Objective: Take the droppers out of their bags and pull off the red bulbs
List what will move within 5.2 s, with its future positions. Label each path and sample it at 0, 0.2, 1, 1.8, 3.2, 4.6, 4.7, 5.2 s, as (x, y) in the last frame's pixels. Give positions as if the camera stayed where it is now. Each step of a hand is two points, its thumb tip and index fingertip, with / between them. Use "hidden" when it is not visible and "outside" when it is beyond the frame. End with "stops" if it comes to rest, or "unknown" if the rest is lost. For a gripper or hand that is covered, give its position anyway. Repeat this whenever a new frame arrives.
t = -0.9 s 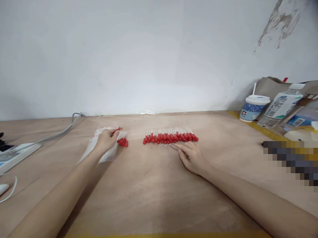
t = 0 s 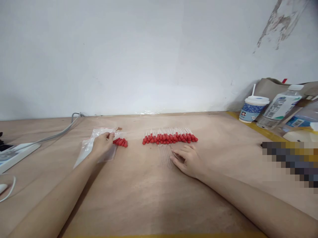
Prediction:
glass dropper with red bulb: hidden hidden (149, 134) (168, 160) (168, 163) (122, 137) hidden hidden
left hand: (115, 133)/(114, 138) (127, 135)/(126, 135) (149, 133)/(146, 138) (162, 165)/(166, 152) (162, 166)/(166, 163) (130, 134)/(128, 135) (139, 137)/(137, 138) (148, 137)/(144, 140)
right hand: (173, 157)/(172, 152) (170, 163)/(171, 154) (175, 156)/(173, 146) (172, 163)/(168, 158) (174, 166)/(169, 165) (170, 162)/(172, 153) (171, 161)/(172, 150) (177, 157)/(172, 147)

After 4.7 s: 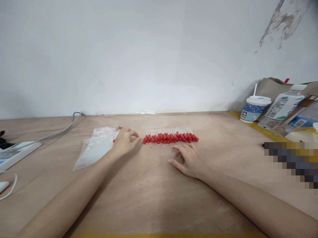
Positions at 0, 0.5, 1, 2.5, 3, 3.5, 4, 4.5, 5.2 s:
glass dropper with red bulb: hidden (148, 135) (163, 140) (168, 164) (142, 157) (113, 129) (117, 138) stops
glass dropper with red bulb: (145, 138) (145, 138) (145, 138) (145, 138) (145, 138) (145, 138) (145, 138) (145, 138) (163, 146)
left hand: (140, 137)/(137, 138) (149, 137)/(144, 139) (151, 145)/(150, 146) (164, 166)/(167, 166) (150, 157)/(151, 157) (120, 129)/(120, 127) (120, 135)/(118, 136) (143, 141)/(140, 140) (150, 151)/(151, 150)
right hand: (172, 160)/(172, 149) (177, 156)/(172, 147) (180, 152)/(179, 138) (174, 166)/(171, 167) (185, 152)/(181, 151) (178, 153)/(174, 151) (172, 154)/(171, 149) (174, 151)/(173, 147) (179, 154)/(179, 138)

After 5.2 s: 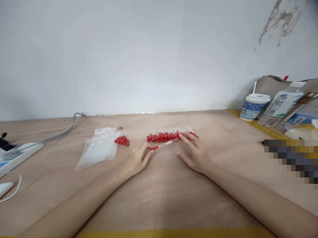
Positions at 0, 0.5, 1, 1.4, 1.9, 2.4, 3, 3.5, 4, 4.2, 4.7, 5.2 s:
glass dropper with red bulb: (163, 145) (169, 159) (169, 161) (168, 163) (129, 136) (113, 132) (115, 134) (118, 135) stops
glass dropper with red bulb: hidden hidden hidden hidden (148, 135) (148, 135) (148, 135) (149, 135) (148, 134) (146, 132) (165, 148) (168, 158)
left hand: (151, 150)/(152, 149) (166, 163)/(169, 152) (166, 163)/(169, 160) (164, 165)/(167, 163) (137, 136)/(139, 134) (118, 131)/(116, 131) (120, 131)/(119, 132) (151, 135)/(149, 137) (146, 133)/(146, 136) (142, 132)/(142, 135) (152, 154)/(153, 154) (164, 162)/(167, 151)
right hand: (180, 153)/(179, 137) (174, 160)/(171, 158) (172, 163)/(169, 163) (174, 165)/(170, 166) (179, 150)/(176, 146) (173, 155)/(173, 151) (176, 149)/(175, 152) (180, 144)/(180, 152) (179, 145)/(178, 150) (180, 145)/(177, 147) (174, 160)/(170, 147) (173, 159)/(170, 158)

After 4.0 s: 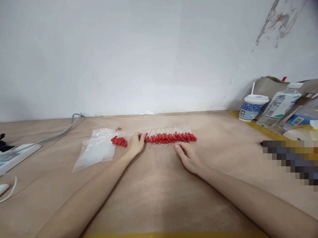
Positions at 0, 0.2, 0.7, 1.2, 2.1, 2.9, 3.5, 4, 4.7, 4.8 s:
glass dropper with red bulb: (146, 135) (144, 133) (163, 150) (166, 160) (166, 163) (166, 167) (111, 129) (113, 137) hidden hidden
left hand: (144, 134)/(144, 137) (140, 133)/(141, 136) (150, 155)/(151, 156) (162, 164)/(165, 153) (162, 166)/(166, 162) (162, 170)/(162, 167) (119, 129)/(118, 127) (117, 135)/(113, 136) (151, 142)/(148, 140) (153, 141)/(149, 139)
right hand: (177, 146)/(176, 152) (178, 147)/(175, 148) (171, 161)/(167, 149) (171, 160)/(168, 160) (173, 166)/(167, 164) (174, 169)/(167, 165) (178, 150)/(174, 150) (168, 162)/(170, 155) (175, 150)/(174, 151) (175, 150)/(175, 152)

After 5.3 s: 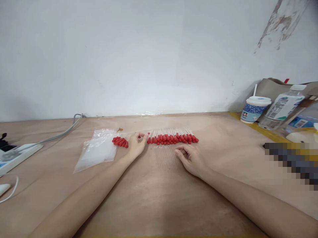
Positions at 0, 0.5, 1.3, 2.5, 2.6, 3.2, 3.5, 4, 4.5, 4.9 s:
glass dropper with red bulb: (148, 134) (161, 145) (168, 159) (168, 164) (168, 165) (150, 158) (129, 136) (113, 133) (115, 135) hidden
left hand: (147, 135)/(145, 138) (148, 152)/(147, 151) (164, 161)/(167, 156) (163, 166)/(167, 165) (162, 167)/(166, 166) (153, 159)/(157, 156) (134, 136)/(136, 132) (118, 134)/(116, 132) (118, 131)/(115, 133) (147, 143)/(147, 139)
right hand: (178, 151)/(176, 152) (176, 157)/(173, 142) (172, 161)/(168, 158) (173, 167)/(170, 166) (173, 167)/(170, 165) (183, 153)/(178, 147) (180, 153)/(178, 152) (172, 163)/(174, 156) (172, 162)/(174, 156) (175, 156)/(175, 154)

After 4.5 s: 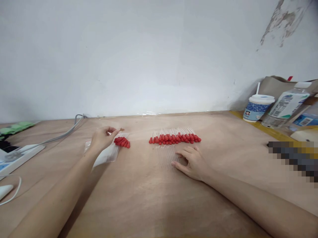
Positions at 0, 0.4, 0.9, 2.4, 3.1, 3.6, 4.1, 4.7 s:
glass dropper with red bulb: (151, 137) (151, 137) (149, 135) (171, 160) (171, 165) (171, 166) (140, 149) (116, 136)
left hand: (120, 131)/(116, 133) (149, 143)/(149, 139) (146, 139)/(146, 137) (168, 164)/(172, 159) (165, 167)/(170, 166) (163, 166)/(166, 164) unknown
right hand: (175, 162)/(177, 156) (178, 156)/(178, 154) (179, 154)/(179, 155) (174, 163)/(169, 160) (176, 167)/(172, 165) (182, 166)/(175, 163) (185, 152)/(182, 149) (177, 159)/(178, 155)

